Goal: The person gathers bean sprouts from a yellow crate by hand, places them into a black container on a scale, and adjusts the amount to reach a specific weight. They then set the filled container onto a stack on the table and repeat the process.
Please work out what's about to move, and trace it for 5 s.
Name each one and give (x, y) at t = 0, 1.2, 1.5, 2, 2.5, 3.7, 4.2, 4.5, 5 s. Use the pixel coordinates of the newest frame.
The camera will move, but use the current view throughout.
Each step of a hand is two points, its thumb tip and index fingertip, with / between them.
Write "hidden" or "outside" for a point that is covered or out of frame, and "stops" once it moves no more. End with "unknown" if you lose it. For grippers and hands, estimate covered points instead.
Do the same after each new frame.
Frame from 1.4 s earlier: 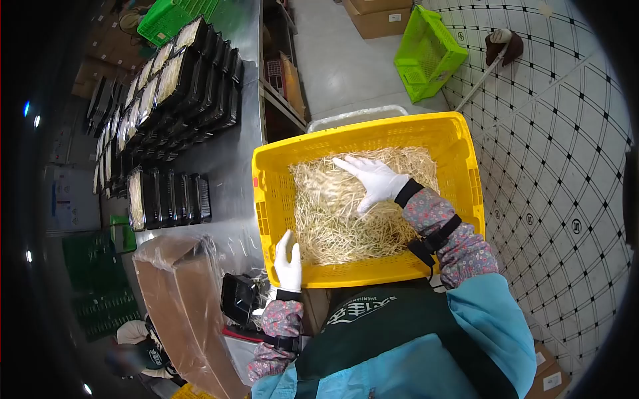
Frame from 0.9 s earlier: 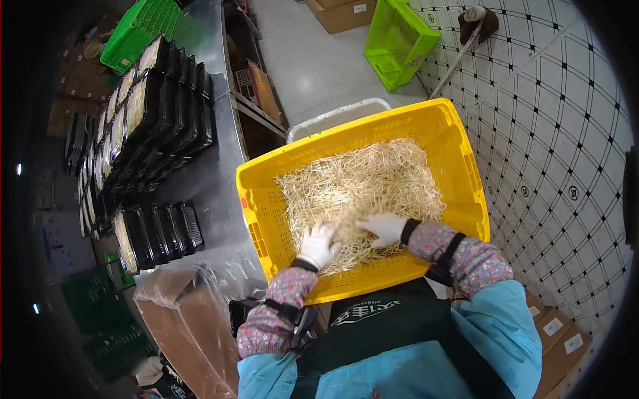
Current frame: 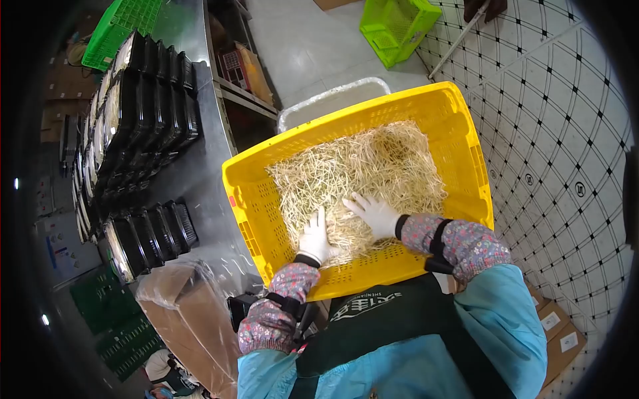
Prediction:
black plastic tray: (239, 310) (239, 310) (239, 310) (239, 310) (239, 310) (251, 306) (221, 338) (223, 364) (265, 393)
handful of bean sprouts: (345, 231) (339, 214) (336, 233) (328, 226) (312, 246) (308, 234) (255, 277) (229, 359) (265, 385)
left hand: (341, 250)/(319, 207) (337, 231)/(314, 199) (322, 240)/(319, 222) (309, 237)/(297, 229) (275, 267)/(280, 252) (251, 331)/(253, 328) (216, 358)/(208, 361) (238, 370)/(218, 371) (271, 395)/outside
right hand: (371, 237)/(347, 200) (358, 223)/(344, 193) (368, 173)/(368, 166) (326, 206)/(319, 179) (333, 251)/(307, 216) (329, 239)/(310, 207) (281, 276)/(240, 256) (242, 355)/(224, 353) (275, 384)/(262, 388)

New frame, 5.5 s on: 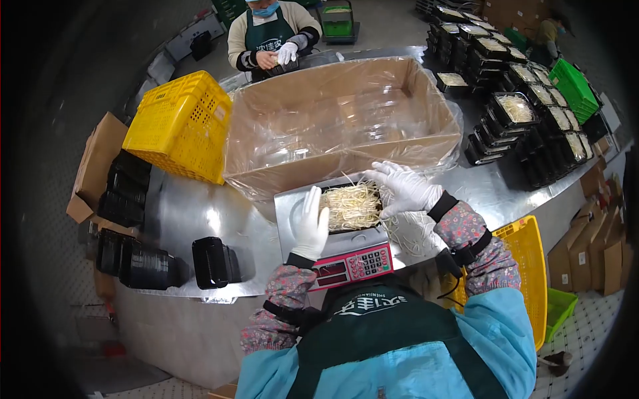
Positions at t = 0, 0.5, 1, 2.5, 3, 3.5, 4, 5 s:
left hand: (325, 211)/(317, 190) (344, 207)/(342, 186) (335, 207)/(336, 191) (286, 199)/(280, 181) (334, 237)/(310, 193) (361, 214)/(348, 182) (346, 217)/(312, 180) (351, 210)/(351, 191)
right hand: (386, 215)/(370, 171) (373, 219)/(353, 178) (396, 183)/(395, 177) (359, 263)/(345, 249) (395, 208)/(391, 176) (373, 193)/(377, 189) (358, 175)/(358, 171) (345, 210)/(346, 180)

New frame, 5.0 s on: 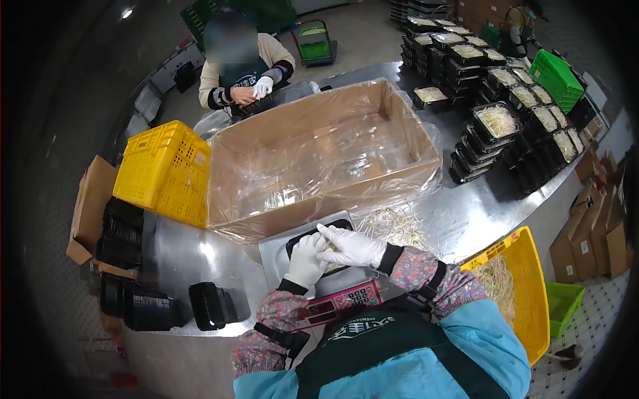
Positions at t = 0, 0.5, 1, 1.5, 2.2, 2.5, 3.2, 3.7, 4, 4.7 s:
black plastic tray: (318, 249) (318, 249) (318, 249) (318, 249) (324, 252) (325, 251) (320, 249) (311, 255) (319, 249) (390, 246)
clear plastic lid: hidden hidden hidden (311, 229) (324, 248) (325, 248) (320, 247) (313, 253) (319, 247) (390, 245)
handful of bean sprouts: (327, 253) (325, 252) (325, 252) (325, 252) (324, 253) (324, 254) (318, 253) (304, 262) (306, 258) (394, 247)
left hand: (330, 255)/(328, 237) (303, 260)/(301, 242) (286, 267)/(280, 252) (282, 263)/(267, 239) (290, 247)/(292, 242) (292, 247)/(293, 242) (291, 271)/(295, 279) (298, 281)/(319, 285) (317, 265)/(339, 269) (341, 280)/(349, 284)
right hand: (322, 259)/(322, 226) (378, 165)/(383, 141) (381, 148)/(383, 143) (339, 220)/(321, 209) (339, 225)/(343, 224) (339, 223)/(342, 224) (351, 243)/(357, 247) (306, 239)/(305, 221) (281, 251)/(287, 233) (407, 227)/(403, 228)

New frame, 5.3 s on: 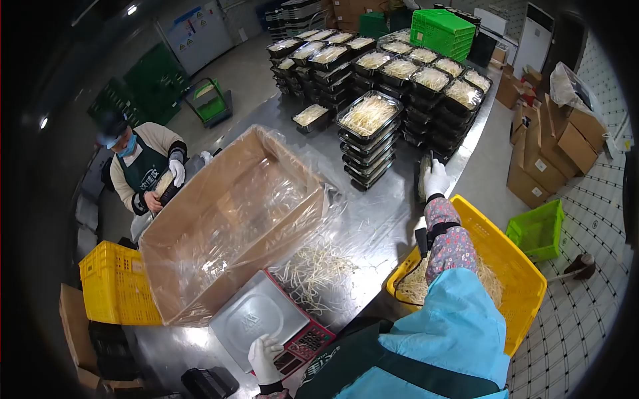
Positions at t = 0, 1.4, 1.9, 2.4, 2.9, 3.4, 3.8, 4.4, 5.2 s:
black plastic tray: (425, 177) (396, 183) stops
black plastic tray: (204, 384) (204, 384) (200, 385) (184, 301) (327, 262) stops
clear plastic lid: (425, 175) (397, 181) stops
left hand: (257, 340)/(267, 336) (219, 359)/(211, 356) (211, 386)/(209, 387) (196, 317)/(194, 311) (334, 281)/(335, 266) (433, 288)/(432, 286) (432, 289)/(431, 286) (436, 289)/(434, 287) (437, 291)/(437, 289)
right hand: (429, 167)/(433, 163) (414, 183)/(424, 188) (356, 206)/(364, 189) (312, 323)/(308, 312) (463, 340)/(464, 330) (485, 284)/(495, 285) (484, 292)/(488, 285) (483, 280)/(491, 252) (502, 301)/(507, 292)

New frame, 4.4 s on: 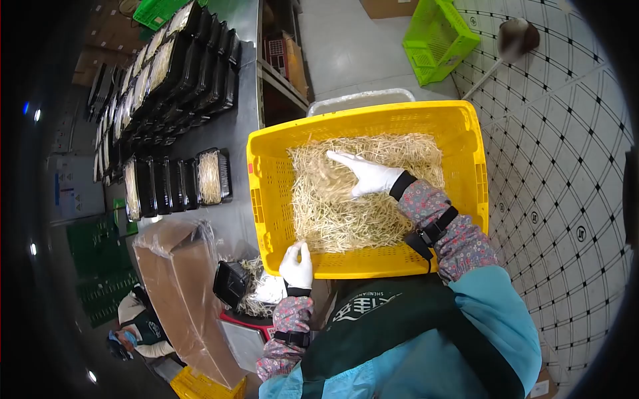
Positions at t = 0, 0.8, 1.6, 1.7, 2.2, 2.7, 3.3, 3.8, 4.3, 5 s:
handful of bean sprouts: hidden hidden hidden hidden hidden hidden hidden (331, 228) (330, 217) (336, 203)
left hand: (303, 246)/(302, 243) (305, 247)/(305, 244) (304, 246)/(304, 243) (304, 246)/(304, 243) (306, 247)/(304, 242) (315, 206)/(301, 182) (326, 164)/(310, 142) (320, 255)/(312, 210) (317, 238)/(308, 206) (318, 177)/(311, 158)
right hand: (351, 189)/(332, 152) (423, 169)/(424, 150) (377, 193)/(382, 181) (381, 200)/(383, 178) (396, 175)/(396, 154) (354, 171)/(365, 140) (350, 158)/(364, 137) (354, 250)/(335, 212) (350, 223)/(336, 182) (350, 158)/(357, 135)

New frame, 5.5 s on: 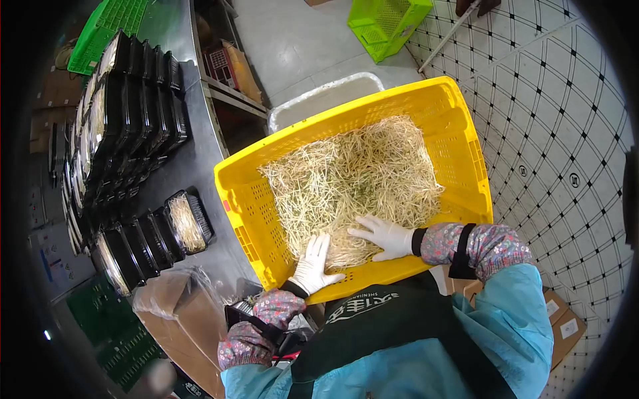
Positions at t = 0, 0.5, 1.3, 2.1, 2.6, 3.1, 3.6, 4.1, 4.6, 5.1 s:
handful of bean sprouts: (344, 246) (341, 232) (336, 221) (346, 237) (340, 225) (341, 215) (333, 219) (333, 219) (320, 220) (319, 229)
left hand: (343, 278)/(327, 235) (328, 257)/(309, 218) (335, 260)/(322, 222) (345, 267)/(323, 221) (330, 257)/(317, 230) (331, 249)/(331, 213) (311, 259)/(300, 240) (257, 296)/(250, 285) (227, 344)/(216, 345) (236, 339)/(233, 343)
right hand: (375, 259)/(349, 230) (376, 229)/(354, 195) (333, 203)/(321, 174) (371, 248)/(344, 210) (366, 198)/(359, 193) (353, 198)/(341, 168) (359, 227)/(361, 221) (359, 131)/(353, 133) (326, 237)/(322, 192) (343, 240)/(324, 201)

